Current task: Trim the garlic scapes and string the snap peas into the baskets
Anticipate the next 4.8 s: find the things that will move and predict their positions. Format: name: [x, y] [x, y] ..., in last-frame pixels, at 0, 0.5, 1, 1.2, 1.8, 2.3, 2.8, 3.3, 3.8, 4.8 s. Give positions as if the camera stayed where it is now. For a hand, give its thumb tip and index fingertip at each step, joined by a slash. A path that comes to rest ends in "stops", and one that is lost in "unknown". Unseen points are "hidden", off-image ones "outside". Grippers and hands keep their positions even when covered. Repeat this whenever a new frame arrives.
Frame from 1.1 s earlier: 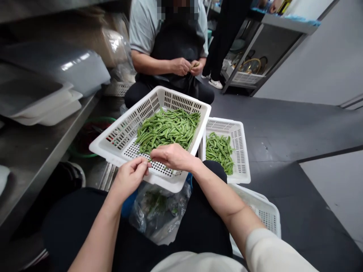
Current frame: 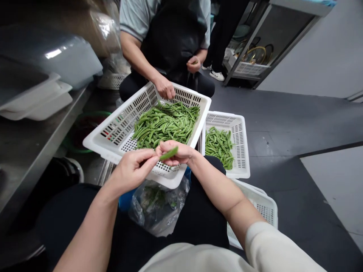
green snap pea pod: [168, 154] [171, 139] hidden hidden hidden hidden hidden hidden hidden hidden
green snap pea pod: hidden hidden hidden hidden [154, 150] [156, 158] [141, 151] [138, 150] [148, 149] [150, 139]
left hand: [159, 158]/[149, 170] [148, 173]/[144, 185] [151, 196]/[155, 199] [147, 172]/[149, 176] [151, 159]/[152, 166] [151, 164]/[150, 174] [146, 153]/[145, 161] [143, 149]/[142, 156] [145, 150]/[142, 153] [152, 156]/[154, 161]
right hand: [157, 139]/[161, 156] [164, 128]/[164, 134] [165, 158]/[165, 157] [152, 146]/[163, 143] [147, 140]/[155, 142] [145, 154]/[149, 155] [148, 161]/[141, 147] [145, 154]/[148, 153] [164, 122]/[167, 128] [145, 143]/[151, 152]

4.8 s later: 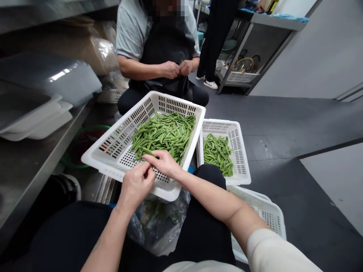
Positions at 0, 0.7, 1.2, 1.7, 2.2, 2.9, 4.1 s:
green snap pea pod: [148, 153] [146, 169] [142, 177] hidden hidden hidden hidden
green snap pea pod: hidden hidden hidden hidden hidden [145, 159] [155, 153]
left hand: [150, 169]/[152, 175] [145, 163]/[141, 174] unknown
right hand: [142, 157]/[149, 165] [141, 177]/[145, 171] [145, 183]/[144, 180] [213, 140]/[212, 139] [167, 152]/[166, 154] [147, 162]/[147, 163] [159, 135]/[153, 150]

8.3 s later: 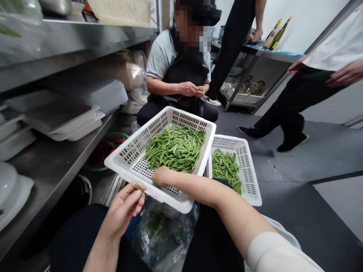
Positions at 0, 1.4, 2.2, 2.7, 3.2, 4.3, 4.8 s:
green snap pea pod: hidden [161, 173] [179, 176] hidden hidden hidden hidden
green snap pea pod: hidden hidden hidden hidden hidden [169, 174] [171, 181]
left hand: [145, 189]/[144, 191] [158, 178]/[155, 183] [172, 175]/[163, 188] [171, 215]/[167, 226] [166, 226]/[167, 232] [165, 184]/[167, 192] [167, 172]/[160, 184]
right hand: [159, 184]/[158, 182] [161, 176]/[162, 174] [170, 166]/[174, 178] [176, 156]/[173, 157] [175, 172]/[175, 172] [164, 177]/[159, 171] [166, 185]/[166, 181]

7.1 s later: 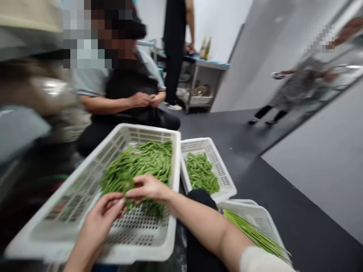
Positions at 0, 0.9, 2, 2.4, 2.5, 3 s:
green snap pea pod: [127, 190] [109, 214] [97, 217] [103, 213] [107, 201] [101, 222]
left hand: [113, 206]/[112, 205] [100, 226]/[105, 232] [94, 222]/[90, 234] [90, 221]/[85, 231] [84, 226]/[83, 227] [86, 225]/[80, 242]
right hand: [99, 214]/[110, 207] [100, 209]/[108, 205] [97, 234]/[108, 224] [96, 224]/[103, 222] [97, 217]/[103, 216] [103, 229]/[105, 231]

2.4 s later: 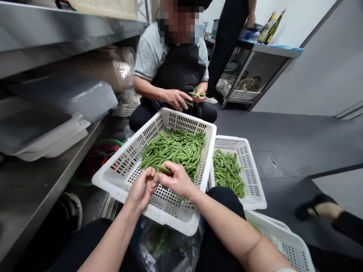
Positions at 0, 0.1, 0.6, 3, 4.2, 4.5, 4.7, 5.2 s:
green snap pea pod: [164, 170] [168, 163] [162, 176] hidden hidden hidden hidden hidden
green snap pea pod: hidden hidden hidden hidden [166, 173] [167, 176] [166, 171] [161, 180]
left hand: [155, 171]/[152, 176] [152, 173]/[151, 173] [156, 172]/[150, 182] [147, 173]/[148, 175] [167, 180]/[164, 187] [166, 183]/[164, 189] [150, 170]/[148, 174] [163, 170]/[155, 183]
right hand: [159, 175]/[164, 176] [161, 170]/[164, 172] [162, 181]/[163, 183] [170, 184]/[173, 184] [161, 168]/[167, 168] unknown

